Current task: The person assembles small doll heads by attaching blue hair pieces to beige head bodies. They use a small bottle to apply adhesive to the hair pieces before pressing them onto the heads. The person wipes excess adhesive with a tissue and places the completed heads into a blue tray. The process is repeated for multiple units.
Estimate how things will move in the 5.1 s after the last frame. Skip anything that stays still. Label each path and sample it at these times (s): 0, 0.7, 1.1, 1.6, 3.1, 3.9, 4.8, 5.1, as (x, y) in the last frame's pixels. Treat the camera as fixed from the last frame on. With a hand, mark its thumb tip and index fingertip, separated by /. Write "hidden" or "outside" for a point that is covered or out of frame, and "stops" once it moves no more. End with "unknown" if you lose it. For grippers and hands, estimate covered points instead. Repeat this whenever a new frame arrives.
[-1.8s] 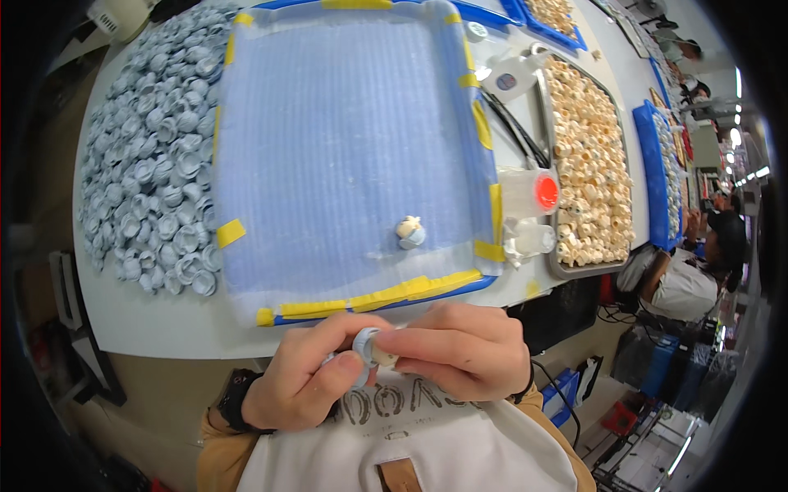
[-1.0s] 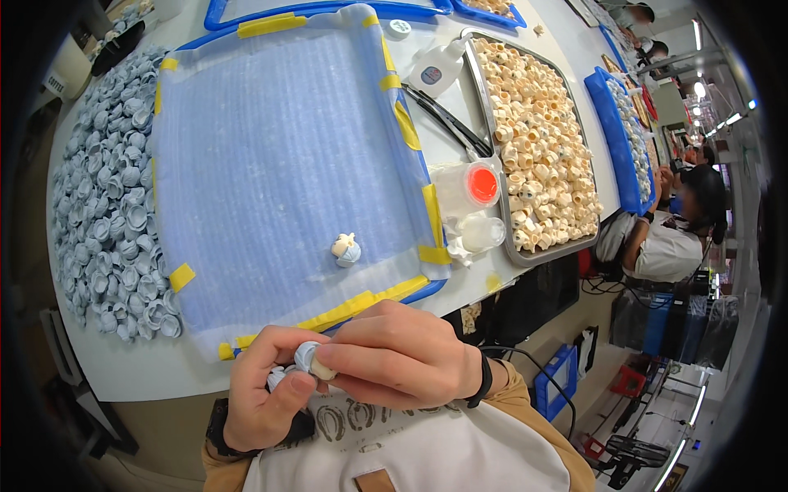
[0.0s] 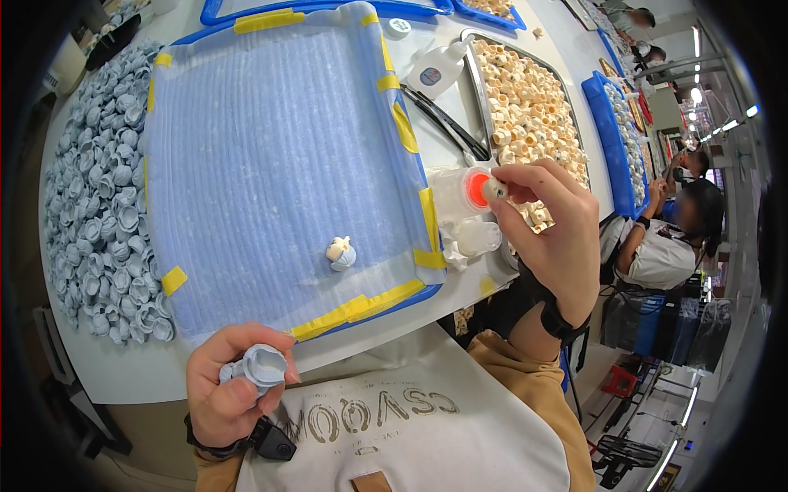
beige doll head: (494, 189) (341, 384) (315, 388) hidden (297, 251) stops
blue hair piece: (264, 365) (327, 361) (317, 372) hidden (284, 254) stops
beige doll head: hidden hidden hidden hidden (505, 191) (492, 191) (360, 390) (345, 386)
blue hair piece: hidden hidden hidden hidden (301, 366) (289, 366) (336, 364) (342, 368)
handful of blue hair pieces: (235, 374) (279, 378) (276, 387) (233, 384) (264, 377) (257, 376) (278, 377) (278, 385)
left hand: (238, 382)/(275, 338) (308, 385)/(335, 337) (302, 382)/(336, 362) (244, 388)/(246, 355) (271, 374)/(308, 338) (282, 387)/(281, 341) (320, 391)/(322, 346) (332, 394)/(327, 354)
right hand: (502, 201)/(505, 176) (375, 372)/(362, 358) (356, 387)/(336, 364) (333, 326)/(337, 285) (510, 203)/(509, 182) (503, 207)/(496, 180) (371, 375)/(365, 372) (365, 381)/(352, 367)

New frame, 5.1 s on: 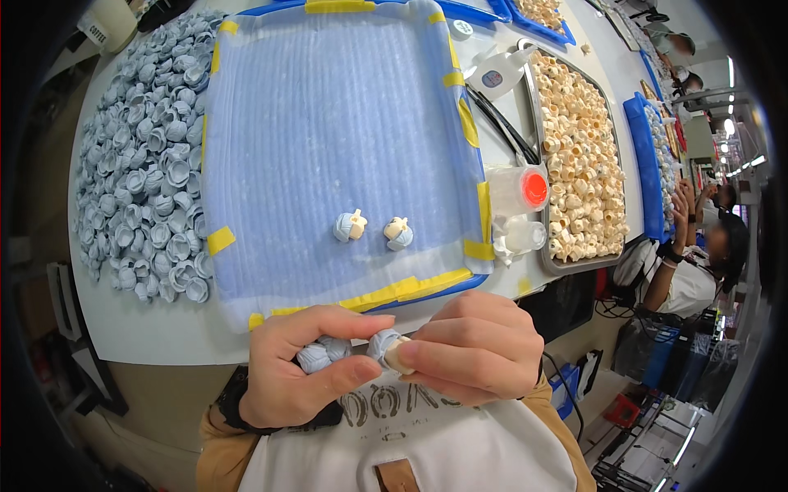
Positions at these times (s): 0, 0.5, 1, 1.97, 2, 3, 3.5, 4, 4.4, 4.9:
beige doll head: (400, 357) (384, 358) (374, 234) stops
blue hair piece: (384, 346) (361, 353) (377, 247) stops
beige doll head: hidden hidden hidden (384, 337) (385, 339) (551, 196) (547, 197) (430, 364) (384, 357) (354, 351)
blue hair piece: hidden hidden hidden (352, 335) (356, 334) (365, 364) (366, 357) (371, 338) (363, 350) (332, 346)
handful of blue hair pieces: (323, 354) (315, 352) (281, 360) (324, 340) (331, 343) (333, 362) (324, 353) (330, 337) (321, 352) (303, 357)
left hand: (378, 368)/(377, 327) (349, 339)/(361, 329) (264, 344)/(298, 334) (356, 356)/(376, 314) (355, 354)/(376, 314) (361, 388)/(385, 342) (371, 391)/(376, 328) (356, 364)/(361, 316) (368, 375)/(354, 338) (308, 344)/(336, 324)
right hand: (411, 359)/(408, 339) (377, 358)/(383, 319) (555, 252)/(565, 232) (376, 372)/(392, 326) (375, 370)/(391, 323) (556, 210)/(561, 184) (552, 209)/(560, 188) (435, 363)/(441, 340) (406, 363)/(397, 336) (367, 351)/(374, 309)

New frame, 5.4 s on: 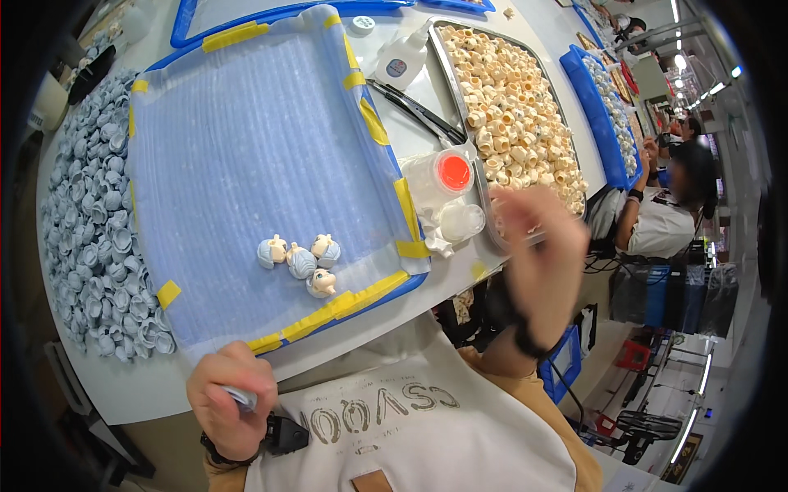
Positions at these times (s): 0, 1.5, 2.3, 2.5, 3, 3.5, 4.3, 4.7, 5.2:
beige doll head: (324, 284) (324, 284) (324, 284) (324, 284) (324, 284) (324, 284) (324, 284) (321, 314) (310, 411)
blue hair piece: (313, 287) (313, 287) (313, 287) (313, 287) (313, 287) (313, 287) (313, 287) (308, 316) (292, 414)
beige doll head: hidden hidden (473, 178) (477, 192) (302, 370) (314, 388) (344, 290) (359, 247) (359, 247)
blue hair piece: hidden (308, 365) (296, 361) (296, 358) (303, 364) (317, 384) (344, 295) (359, 251) (359, 251)
handful of blue hair pieces: (240, 397) hidden (264, 385) (261, 386) (263, 387) (276, 397) (250, 367) (277, 350) (273, 408)
left hand: (201, 394)/(259, 370) (291, 372)/(322, 347) (293, 388)/(292, 333) (290, 379)/(288, 318) (302, 381)/(301, 334) (315, 387)/(295, 323) (258, 382)/(261, 347) (312, 381)/(294, 326) (319, 439)/(299, 378)
right hand: (504, 213)/(500, 188) (444, 294)/(426, 273) (481, 193)/(486, 166) (484, 210)/(495, 184) (341, 371)/(327, 355) (344, 385)/(325, 355) (365, 289)/(353, 257) (350, 327)/(342, 301) (321, 415)/(292, 384)

